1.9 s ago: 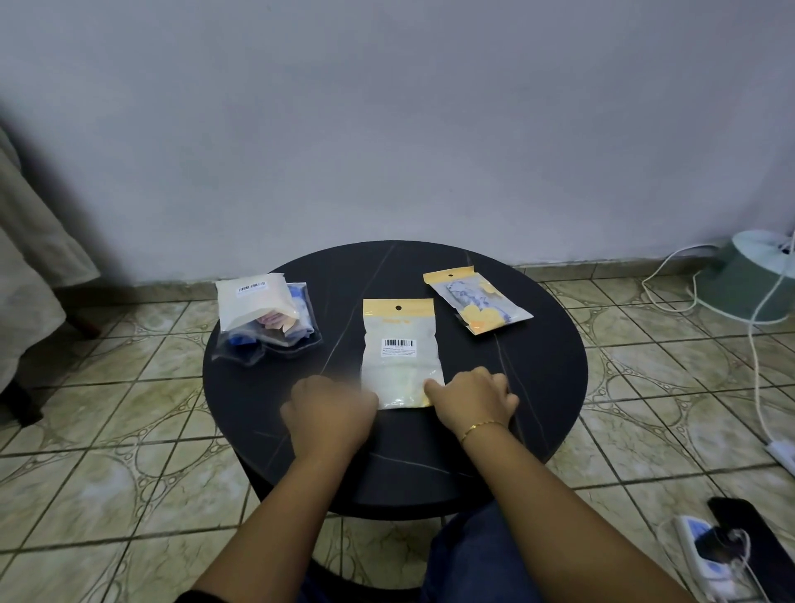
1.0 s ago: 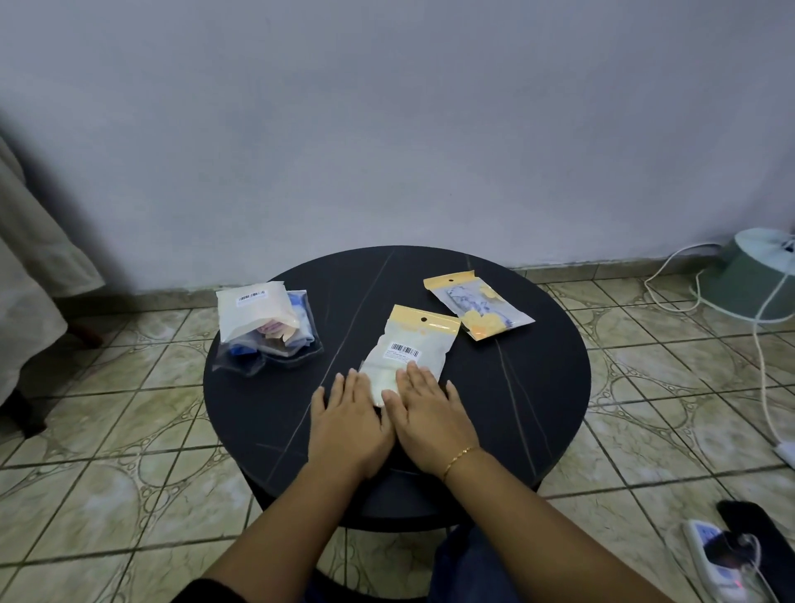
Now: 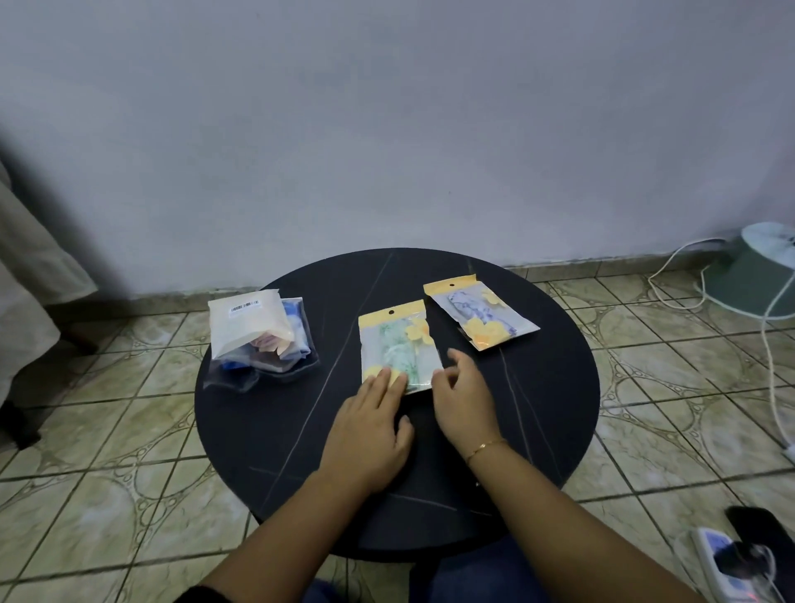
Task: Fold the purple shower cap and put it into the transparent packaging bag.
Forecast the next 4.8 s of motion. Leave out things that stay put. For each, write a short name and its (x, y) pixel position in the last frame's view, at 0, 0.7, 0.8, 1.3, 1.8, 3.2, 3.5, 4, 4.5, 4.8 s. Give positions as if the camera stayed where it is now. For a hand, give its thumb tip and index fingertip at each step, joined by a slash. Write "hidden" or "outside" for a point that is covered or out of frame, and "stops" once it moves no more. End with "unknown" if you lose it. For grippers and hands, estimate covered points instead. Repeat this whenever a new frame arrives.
yellow-topped packet with green shower cap: (399, 347) (426, 296) (435, 292) (445, 289) stops
yellow-topped packet with purple shower cap: (481, 311) (492, 286) (498, 286) (507, 286) stops
yellow-topped packet with pink shower cap: (250, 324) (250, 324) (250, 324) (250, 324) (250, 324) (376, 346) (392, 381) stops
left hand: (406, 410)/(402, 362) (432, 337)/(432, 304) (438, 332)/(438, 299) (440, 335)/(437, 304) (335, 346)/(342, 307) (358, 373)/(357, 351) (364, 423)/(378, 397) (379, 450)/(382, 435) (365, 415)/(366, 419) (363, 406)/(363, 423)
right hand: (439, 368)/(446, 348) (474, 322)/(480, 310) (477, 318)/(484, 308) (470, 321)/(474, 301) (352, 333)/(351, 322) (430, 345)/(414, 346) (469, 422)/(455, 393) (440, 447)/(435, 436) (441, 403)/(445, 434) (441, 398)/(446, 417)

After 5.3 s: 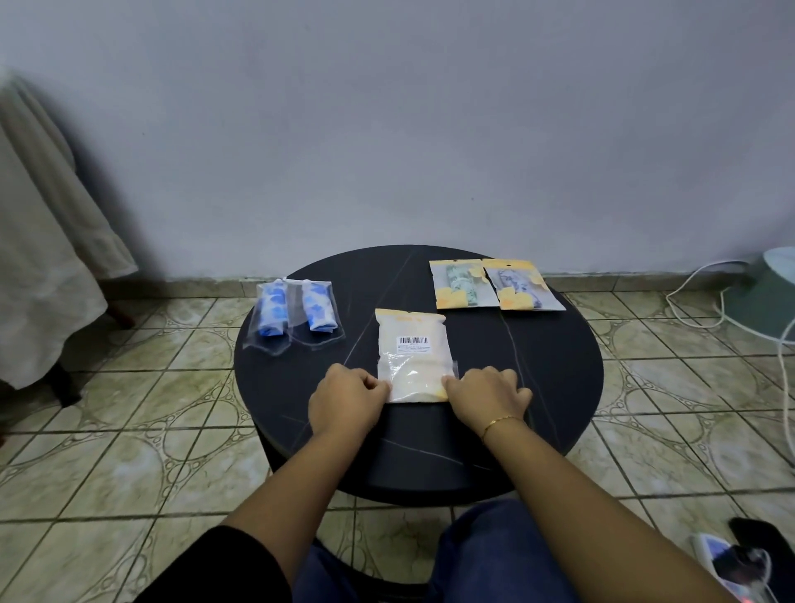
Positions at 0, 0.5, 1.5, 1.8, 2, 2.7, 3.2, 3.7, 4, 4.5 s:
yellow-topped packet with pink shower cap: (414, 356) (414, 355) (403, 290) (404, 272) (402, 273) (396, 279) stops
clear bag with blue-patterned shower cap: (318, 308) (318, 308) (318, 308) (318, 308) (318, 308) (316, 304) (352, 333) (364, 363) (368, 362) (363, 371)
left hand: (385, 377)/(378, 393) (380, 378)/(374, 349) (408, 346)/(406, 310) (413, 317)/(410, 292) (408, 313)/(398, 288) (359, 346)/(333, 312) (381, 392)/(374, 361) (400, 462)/(396, 434) (379, 458)/(389, 426) (312, 425)/(327, 390)
right hand: (453, 368)/(462, 385) (440, 381)/(428, 348) (410, 324)/(412, 338) (418, 301)/(421, 313) (421, 300)/(421, 313) (376, 342)/(376, 327) (390, 378)/(383, 340) (380, 388)/(377, 369) (381, 390)/(382, 372) (411, 393)/(394, 368)

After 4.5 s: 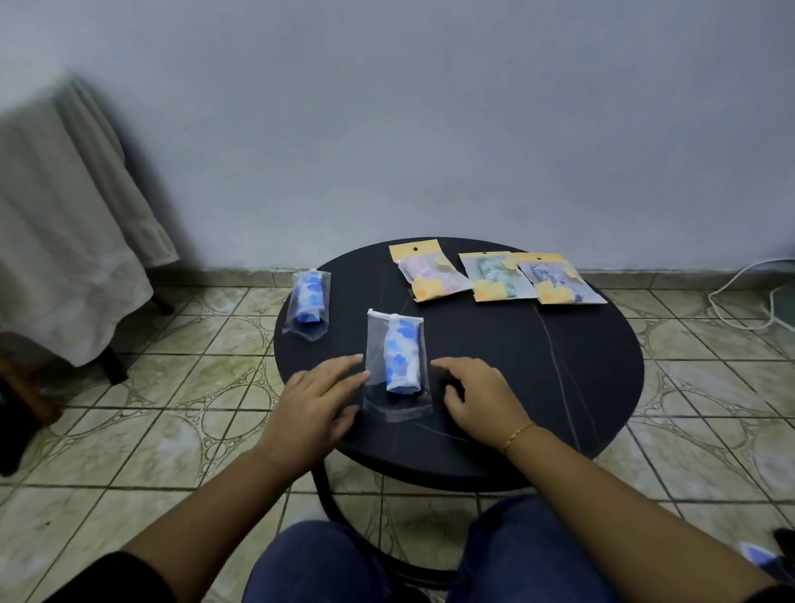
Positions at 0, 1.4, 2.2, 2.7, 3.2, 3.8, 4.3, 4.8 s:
clear bag with blue-patterned shower cap: (399, 358) (389, 355) (397, 357) (391, 354) (388, 352) (387, 345) (375, 326) (375, 281)
left hand: (350, 407)/(364, 375) (371, 380)/(362, 395) (360, 379)/(359, 389) (365, 380)/(345, 397) (362, 384)/(352, 383) (366, 353)/(368, 356) (392, 365)/(392, 328) (398, 318)/(388, 287)
right hand: (446, 381)/(429, 356) (422, 375)/(420, 390) (393, 390)/(402, 398) (408, 382)/(414, 397) (404, 381)/(422, 379) (375, 395)/(389, 348) (395, 359)/(400, 350) (410, 309)/(404, 293)

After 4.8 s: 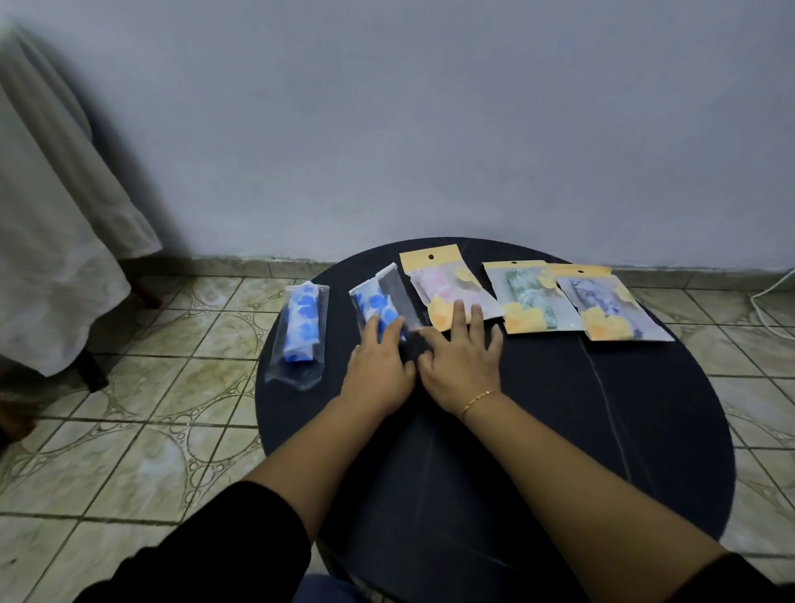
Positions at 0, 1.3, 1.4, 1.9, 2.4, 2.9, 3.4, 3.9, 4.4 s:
clear bag with blue-patterned shower cap: (301, 328) (304, 345) (315, 355) (395, 426) (439, 450) (439, 447) (442, 441) (447, 441) (480, 453)
left hand: (412, 357)/(399, 315) (348, 411)/(322, 372) (355, 440)/(330, 399) (397, 528)/(401, 509) (426, 519)/(419, 465) (428, 511)/(405, 444) (410, 484)/(392, 452) (415, 471)/(469, 515) (501, 501)/(475, 454)
right hand: (427, 349)/(419, 324) (360, 411)/(343, 367) (367, 425)/(338, 380) (432, 569)/(414, 489) (465, 517)/(462, 515) (469, 508)/(460, 473) (475, 516)/(480, 521) (452, 567)/(463, 526) (547, 483)/(552, 473)

